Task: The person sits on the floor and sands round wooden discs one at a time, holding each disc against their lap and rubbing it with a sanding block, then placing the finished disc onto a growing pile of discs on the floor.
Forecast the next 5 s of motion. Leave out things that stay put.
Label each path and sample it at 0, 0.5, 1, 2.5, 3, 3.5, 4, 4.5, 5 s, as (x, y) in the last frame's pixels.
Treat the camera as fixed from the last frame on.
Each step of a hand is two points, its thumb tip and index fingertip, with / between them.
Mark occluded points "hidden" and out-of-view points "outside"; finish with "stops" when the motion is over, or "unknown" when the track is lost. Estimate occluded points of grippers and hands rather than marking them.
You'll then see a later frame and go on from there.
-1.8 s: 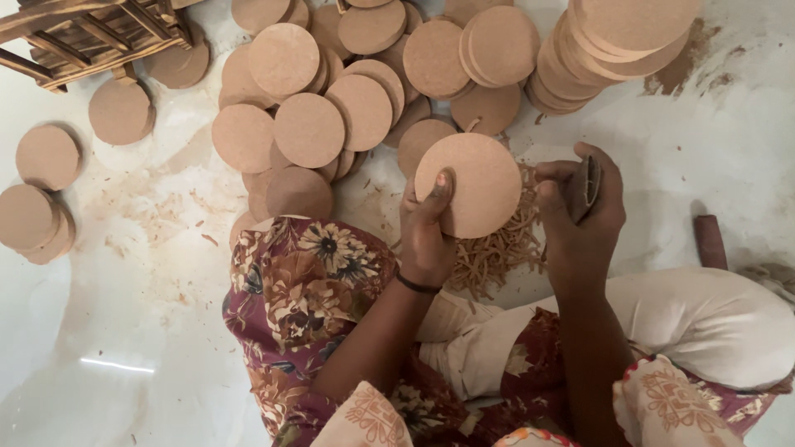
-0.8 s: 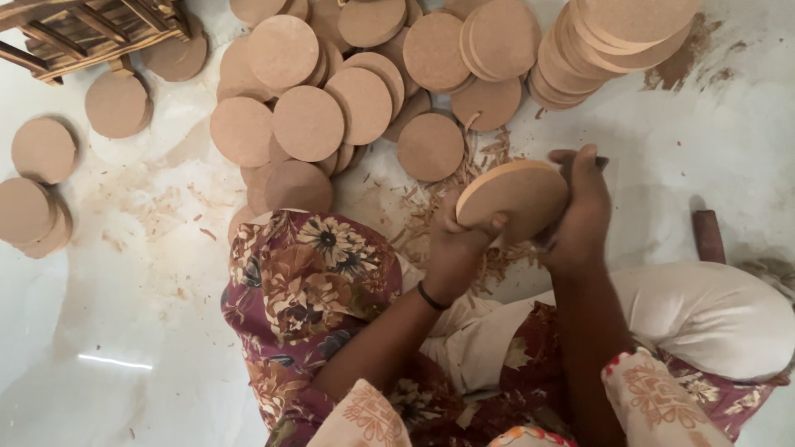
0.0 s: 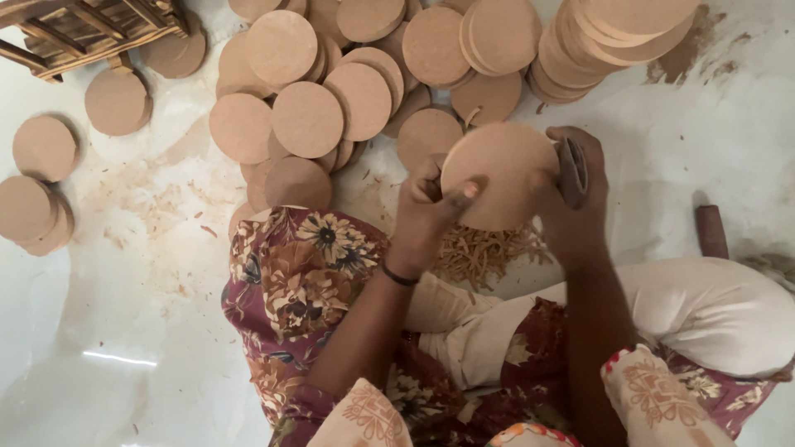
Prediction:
folded dark sandpaper: (571, 171) (552, 188) (571, 173) hidden hidden (555, 184) (538, 209) (527, 189) (512, 168)
round wooden disc: (501, 176) (484, 193) (507, 222) hidden (373, 199) stops
round wooden disc: (24, 207) (24, 207) (24, 207) (19, 208) (11, 210) (393, 268) (449, 225) (475, 204) (466, 207)
left hand: (480, 186)/(474, 166) (463, 171)/(463, 160) (497, 203)/(499, 193) (109, 199)/(20, 212) (134, 182)/(68, 196) (519, 223)/(494, 155) (453, 182)/(450, 167) (482, 196)/(480, 179) (468, 185)/(467, 171)
right hand: (527, 178)/(542, 140) (515, 189)/(533, 156) (534, 193)/(544, 164) (489, 195)/(503, 192) unknown

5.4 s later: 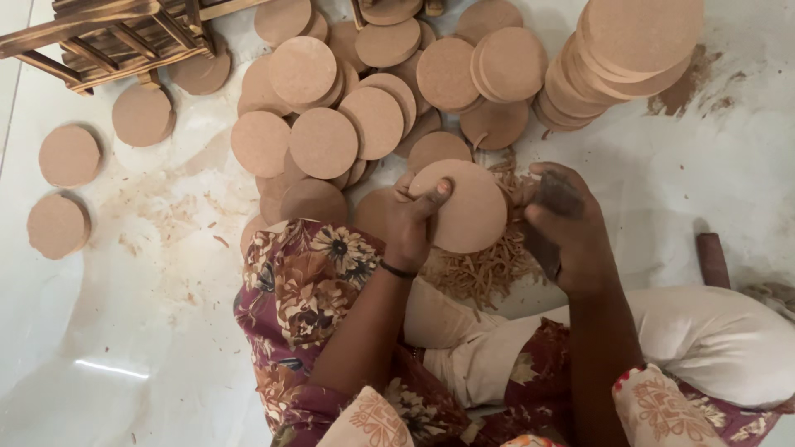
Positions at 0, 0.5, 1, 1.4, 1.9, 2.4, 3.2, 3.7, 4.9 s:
folded dark sandpaper: (551, 214) (561, 212) (501, 220) (542, 214) (569, 198) (595, 198) (554, 219) (551, 247) (565, 226)
round wooden disc: (458, 206) (476, 216) (475, 214) (478, 227) (480, 209) (477, 240) (476, 199) (503, 222) (506, 211)
left hand: (447, 186)/(450, 174) (476, 211)/(466, 195) (494, 224)/(487, 206) (484, 209)/(479, 194) (474, 195)/(468, 175) (475, 228)/(474, 203) (468, 197)/(460, 177) (496, 212)/(499, 190) (501, 214)/(503, 191)
right hand: (531, 206)/(532, 170) (543, 222)/(551, 183) (486, 219)/(513, 184) (535, 195)/(518, 176) (533, 204)/(556, 164) (558, 203)/(581, 162) (544, 190)/(554, 168) (568, 175)/(518, 180) (604, 177)/(553, 169)

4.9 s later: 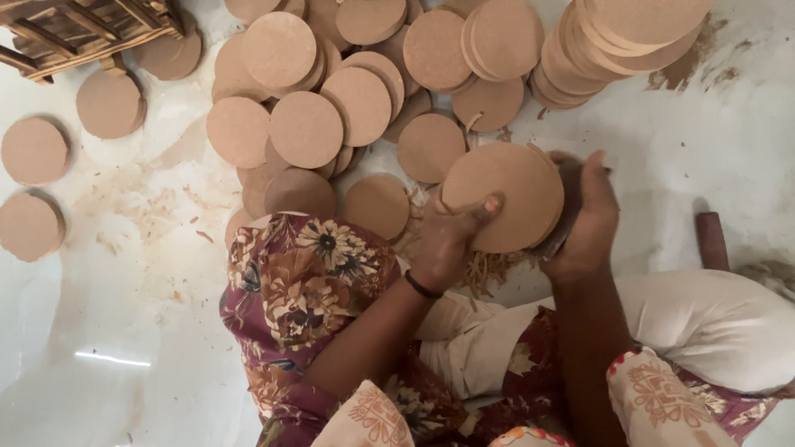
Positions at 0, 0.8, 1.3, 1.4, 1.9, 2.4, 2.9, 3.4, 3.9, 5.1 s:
folded dark sandpaper: (563, 211) (557, 209) (552, 247) (541, 247) (534, 240) (568, 205) (589, 188) (582, 181) (579, 202) (516, 169)
round wooden disc: (375, 206) (375, 206) (375, 206) (375, 206) (375, 206) (375, 206) (375, 206) (375, 206) (375, 206) (374, 185)
round wooden disc: (502, 197) (501, 206) (505, 206) (503, 196) (498, 198) (516, 170) (513, 194) (508, 206) (508, 210) (435, 179)
left hand: (497, 202)/(497, 176) (498, 213)/(498, 181) (499, 209)/(500, 182) (495, 203)/(498, 181) (506, 210)/(497, 192) (487, 192)/(472, 159) (498, 208)/(496, 198) (502, 220)/(502, 206) (512, 221)/(503, 204) (398, 171)/(375, 147)
right hand: (604, 158)/(550, 151) (585, 158)/(543, 156) (579, 159)/(539, 159) (570, 160)/(531, 158) (565, 169)/(543, 157) (563, 181)/(578, 156) (570, 179)/(608, 150) (560, 171)/(577, 144) (554, 198)/(567, 171) (491, 167)/(497, 153)

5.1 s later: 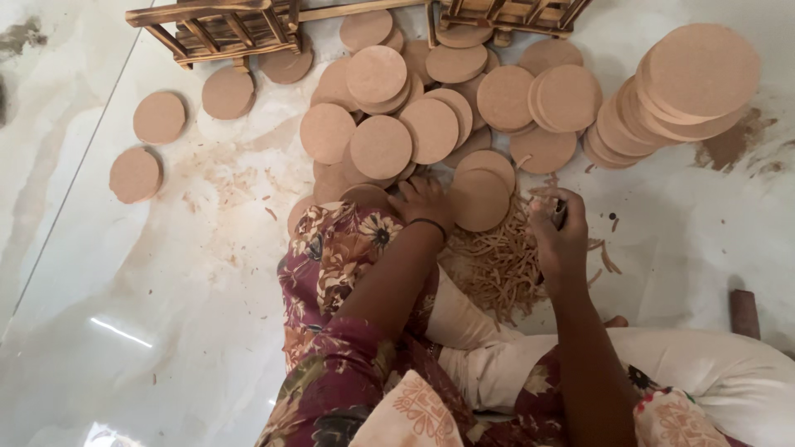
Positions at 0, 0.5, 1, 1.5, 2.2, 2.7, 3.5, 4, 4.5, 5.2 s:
folded dark sandpaper: (558, 212) (520, 214) (543, 211) (527, 215) (561, 216) (614, 241) (602, 263) (578, 252) (628, 235) (558, 252)
round wooden disc: (422, 204) (435, 216) (384, 134) stops
round wooden disc: (477, 200) (477, 200) (477, 200) (493, 207) (394, 87) stops
round wooden disc: (487, 171) (487, 171) (487, 171) (496, 182) (387, 115) stops
round wooden disc: (229, 93) (229, 93) (229, 93) (229, 93) (229, 93) (240, 97) (329, 175) (537, 243) (515, 213) (523, 210)
left hand: (445, 198)/(428, 174) (438, 195)/(428, 192) (468, 186)/(447, 161) (499, 198)/(478, 168) (273, 141)/(231, 129) (275, 99)/(214, 84) (335, 194)/(338, 167) (515, 229)/(518, 222) (491, 208)/(499, 195) (501, 220)/(505, 199)
right hand: (535, 206)/(542, 196) (500, 212)/(519, 197) (515, 209)/(537, 197) (509, 219)/(524, 203) (541, 221)/(558, 205) (585, 236)/(620, 227) (631, 224)/(608, 225) (561, 242)/(588, 223) (616, 218)/(617, 206) (576, 216)/(560, 202)

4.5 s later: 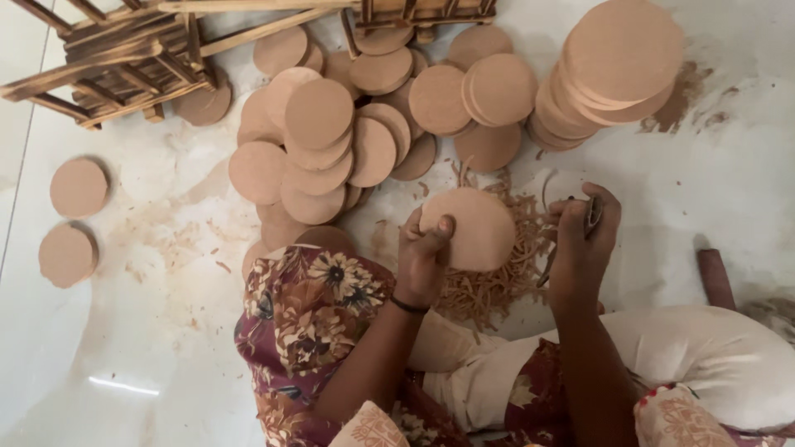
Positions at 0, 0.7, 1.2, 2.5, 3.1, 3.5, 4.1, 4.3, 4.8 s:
folded dark sandpaper: (589, 219) (524, 248) (546, 239) (557, 246) (528, 243) (546, 223) (535, 237) (528, 231) (513, 245)
round wooden disc: (468, 228) (476, 222) (476, 248) (473, 248) (482, 247) (485, 243) (485, 252) (488, 259) (478, 256)
left hand: (448, 218)/(454, 200) (461, 228)/(461, 204) (479, 245)/(473, 226) (477, 238)/(470, 226) (455, 228)/(457, 222) (478, 250)/(471, 227) (481, 261)/(475, 250) (486, 259)/(483, 249) (479, 264)/(480, 251)
right hand: (574, 205)/(574, 189) (534, 209)/(517, 195) (533, 226)/(540, 187) (579, 202)/(573, 176) (550, 203)/(513, 208) (513, 223)/(529, 193) (509, 231)/(529, 210) (553, 200)/(512, 211) (487, 240)/(515, 214)

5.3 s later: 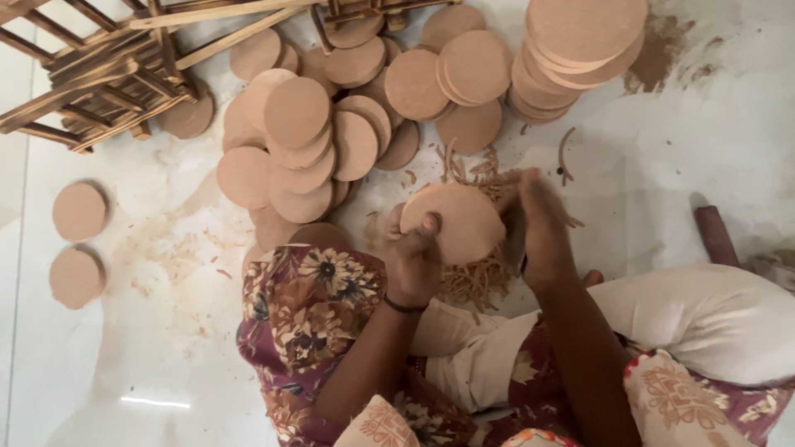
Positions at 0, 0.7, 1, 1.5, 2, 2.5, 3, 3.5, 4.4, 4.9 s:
folded dark sandpaper: (515, 230) (524, 225) (520, 213) (539, 218) (479, 218) (496, 207) (552, 214) (563, 234) (500, 225) (481, 218)
round wooden disc: (453, 223) (471, 228) (467, 217) (460, 221) (426, 194) (227, 279) stops
round wooden disc: (79, 211) (79, 211) (79, 211) (79, 211) (79, 211) (79, 211) (79, 211) (117, 210) (453, 250) (445, 248)
left hand: (433, 219)/(433, 208) (448, 221)/(452, 204) (437, 214)/(449, 192) (426, 216)/(446, 191) (380, 189)/(394, 175) (223, 171)/(209, 175) (158, 234)/(85, 232) (167, 220)/(108, 213) (496, 283)/(433, 192) (484, 250)/(420, 188)
right hand: (534, 177)/(504, 177) (537, 177)/(489, 193) (504, 200)/(527, 171) (567, 174)/(551, 159) (467, 211)/(464, 199) (474, 206)/(478, 194) (528, 229)/(544, 208) (539, 243)/(556, 220) (496, 201)/(481, 192) (467, 195)/(457, 189)

